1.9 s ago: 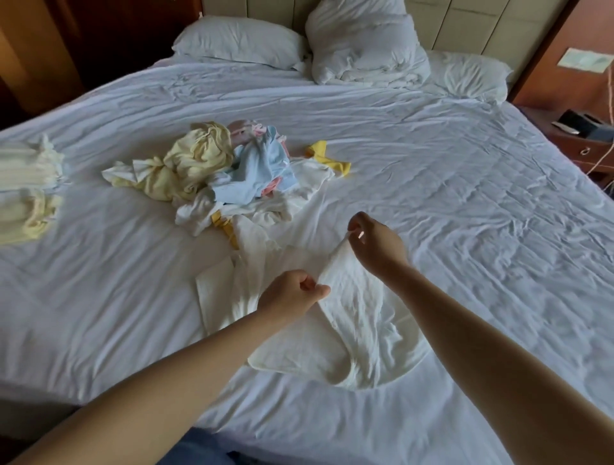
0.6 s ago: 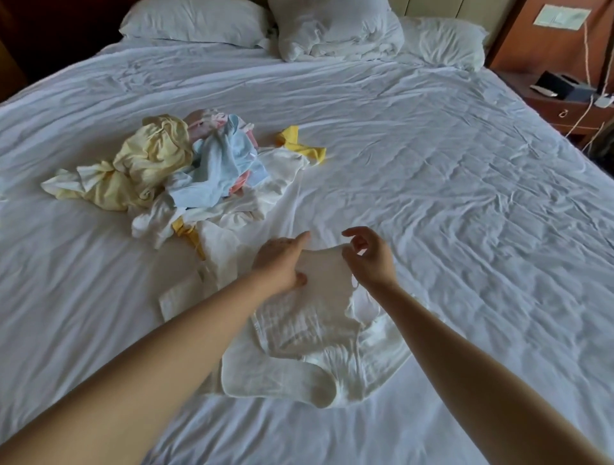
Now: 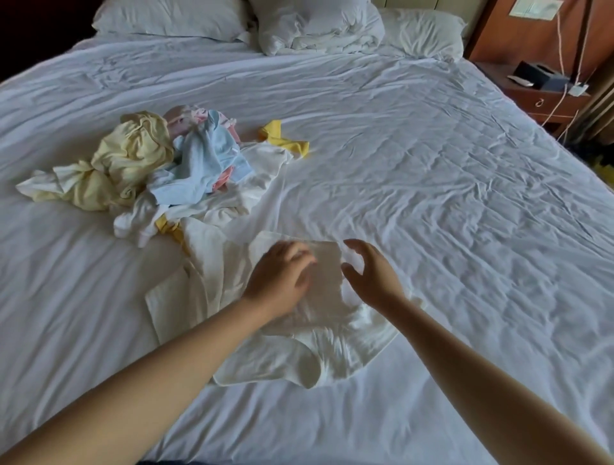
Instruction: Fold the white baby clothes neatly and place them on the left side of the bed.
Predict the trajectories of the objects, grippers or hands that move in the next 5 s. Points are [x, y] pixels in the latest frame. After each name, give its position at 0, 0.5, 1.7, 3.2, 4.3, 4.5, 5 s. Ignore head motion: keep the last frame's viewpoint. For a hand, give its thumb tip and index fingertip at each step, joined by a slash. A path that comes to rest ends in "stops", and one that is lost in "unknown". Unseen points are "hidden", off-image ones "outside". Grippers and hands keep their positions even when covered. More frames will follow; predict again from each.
white baby shirt: [283, 312] [280, 315] [296, 324] [264, 331] [258, 328] [252, 326] [271, 327]
left hand: [305, 277]/[312, 263] [338, 364]/[317, 357] [346, 389]/[327, 383] [211, 323]/[194, 312] [188, 268]/[183, 263] [178, 253]/[173, 253] [223, 276]/[219, 270]
right hand: [343, 265]/[344, 243] [380, 360]/[365, 333] [408, 360]/[410, 337] [208, 268]/[188, 259] [197, 249]/[183, 251] [188, 249]/[193, 251] [252, 210]/[240, 214]

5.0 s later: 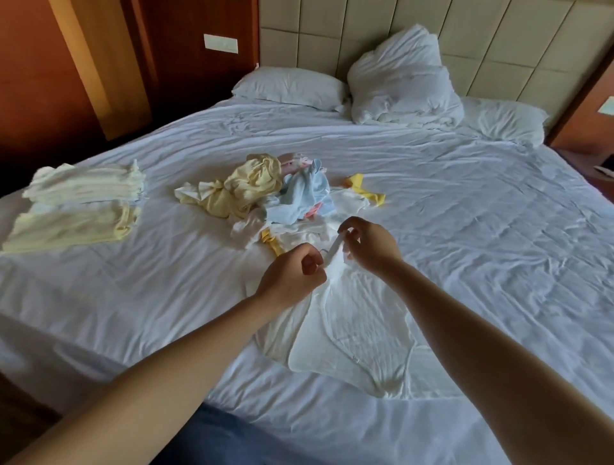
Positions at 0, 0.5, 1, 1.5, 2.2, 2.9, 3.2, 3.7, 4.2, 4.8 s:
white baby shirt: [347, 324] [358, 325] [342, 327] [334, 328] [339, 326] [344, 321] [343, 323] [343, 326] [329, 322] [327, 330]
left hand: [322, 274]/[320, 269] [368, 332]/[373, 327] [324, 270]/[333, 258] [315, 250]/[312, 251] [345, 300]/[349, 287] [316, 359]/[313, 349] [303, 363]/[306, 360] [279, 318]/[280, 316] [264, 320]/[265, 313] [264, 323]/[249, 305]
right hand: [348, 233]/[338, 234] [410, 312]/[393, 307] [357, 275]/[348, 265] [337, 265]/[337, 274] [379, 269]/[369, 260] [356, 353]/[347, 342] [358, 349]/[347, 340] [315, 320]/[308, 315] [264, 278]/[250, 272] [268, 270]/[265, 269]

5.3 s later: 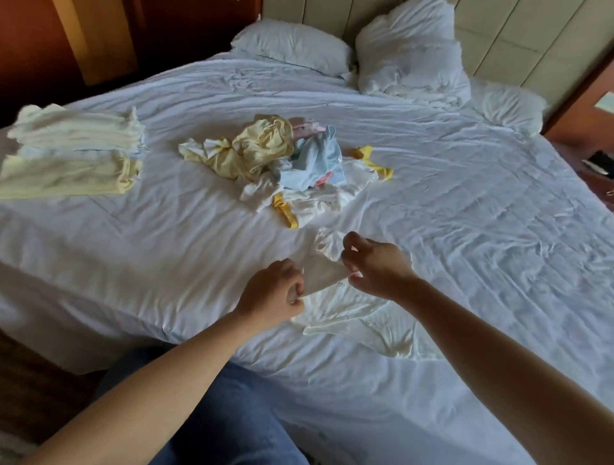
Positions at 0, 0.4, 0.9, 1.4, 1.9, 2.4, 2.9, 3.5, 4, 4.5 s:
white baby shirt: [350, 295] [361, 292] [362, 290] [363, 292] [363, 292] [357, 294] [376, 295] [363, 293] [360, 288] [360, 295]
left hand: [297, 303]/[295, 296] [327, 308]/[319, 306] [330, 300]/[330, 287] [342, 311]/[344, 279] [394, 323]/[393, 289] [432, 349]/[423, 325] [445, 321]/[454, 315] [338, 286]/[341, 279] [345, 320]/[350, 292] [307, 336]/[322, 308]
right hand: [358, 280]/[356, 270] [374, 336]/[383, 331] [386, 295]/[375, 284] [369, 321]/[372, 291] [430, 323]/[419, 300] [468, 334]/[468, 322] [467, 309]/[469, 315] [386, 296]/[374, 286] [376, 329]/[381, 297] [390, 364]/[385, 326]

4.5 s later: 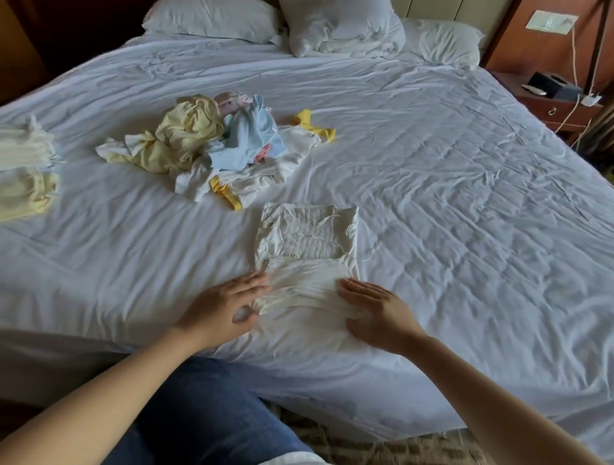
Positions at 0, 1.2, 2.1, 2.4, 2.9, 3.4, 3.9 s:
white baby shirt: [307, 261] [312, 245] [314, 249] [314, 249] [313, 250] [266, 228] [75, 201]
left hand: [260, 313]/[273, 282] [261, 209]/[262, 208] [300, 259]/[299, 236] [290, 250]/[287, 230] [278, 247]/[279, 232] [220, 230]/[216, 205] [9, 208]/outside
right hand: [349, 319]/[338, 284] [365, 216]/[360, 217] [332, 251]/[336, 229] [338, 250]/[343, 229] [354, 251]/[347, 239] [312, 232]/[309, 199] [134, 196]/[131, 159]

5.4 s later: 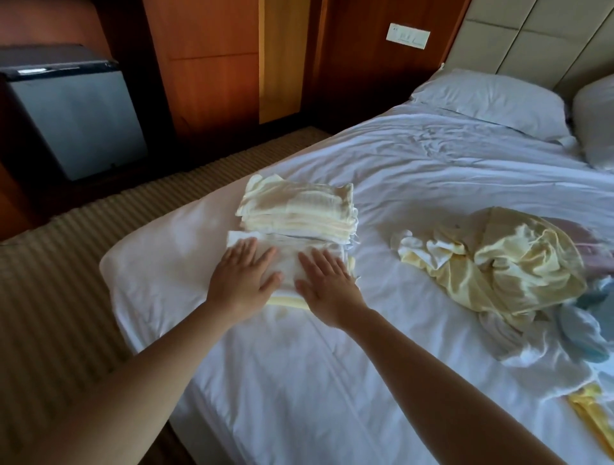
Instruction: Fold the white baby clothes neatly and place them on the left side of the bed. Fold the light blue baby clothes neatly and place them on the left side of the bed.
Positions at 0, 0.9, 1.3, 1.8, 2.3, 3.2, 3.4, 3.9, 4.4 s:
white baby shirt: [286, 267] [297, 273] stops
left hand: [280, 272]/[272, 245] [571, 385]/[553, 332] outside outside outside outside outside outside outside
right hand: [296, 279]/[303, 250] outside/[593, 352] outside outside outside outside outside outside outside

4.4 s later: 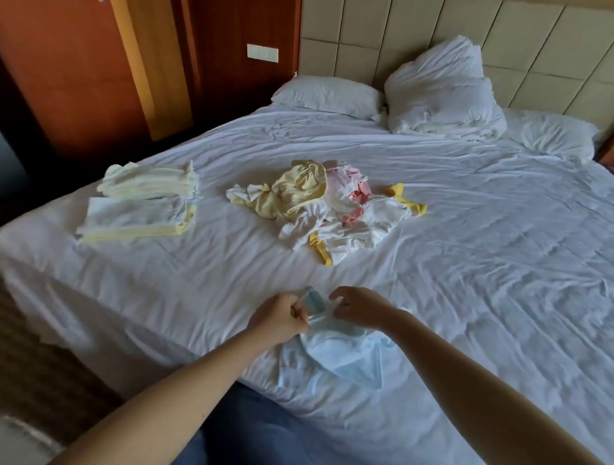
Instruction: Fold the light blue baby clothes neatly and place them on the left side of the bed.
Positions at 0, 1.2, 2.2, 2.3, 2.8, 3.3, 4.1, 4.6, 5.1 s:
light blue baby shirt: [331, 345] [312, 297] [413, 273] [412, 261] [412, 226] [381, 311] [375, 318] [371, 305] [381, 320]
left hand: [304, 326]/[305, 323] [287, 228]/[287, 226] [398, 197]/[396, 205] [398, 182]/[395, 191] [377, 227]/[373, 226] [342, 340]/[338, 341] [419, 389]/[428, 377] [418, 323]/[412, 321] [426, 392]/[429, 392]
right hand: [336, 310]/[331, 299] [350, 233]/[356, 236] [500, 228]/[496, 235] [499, 221]/[502, 227] [466, 247]/[465, 244] [420, 369]/[420, 369] [468, 384]/[448, 355] [470, 332]/[471, 329] [497, 416]/[492, 398]

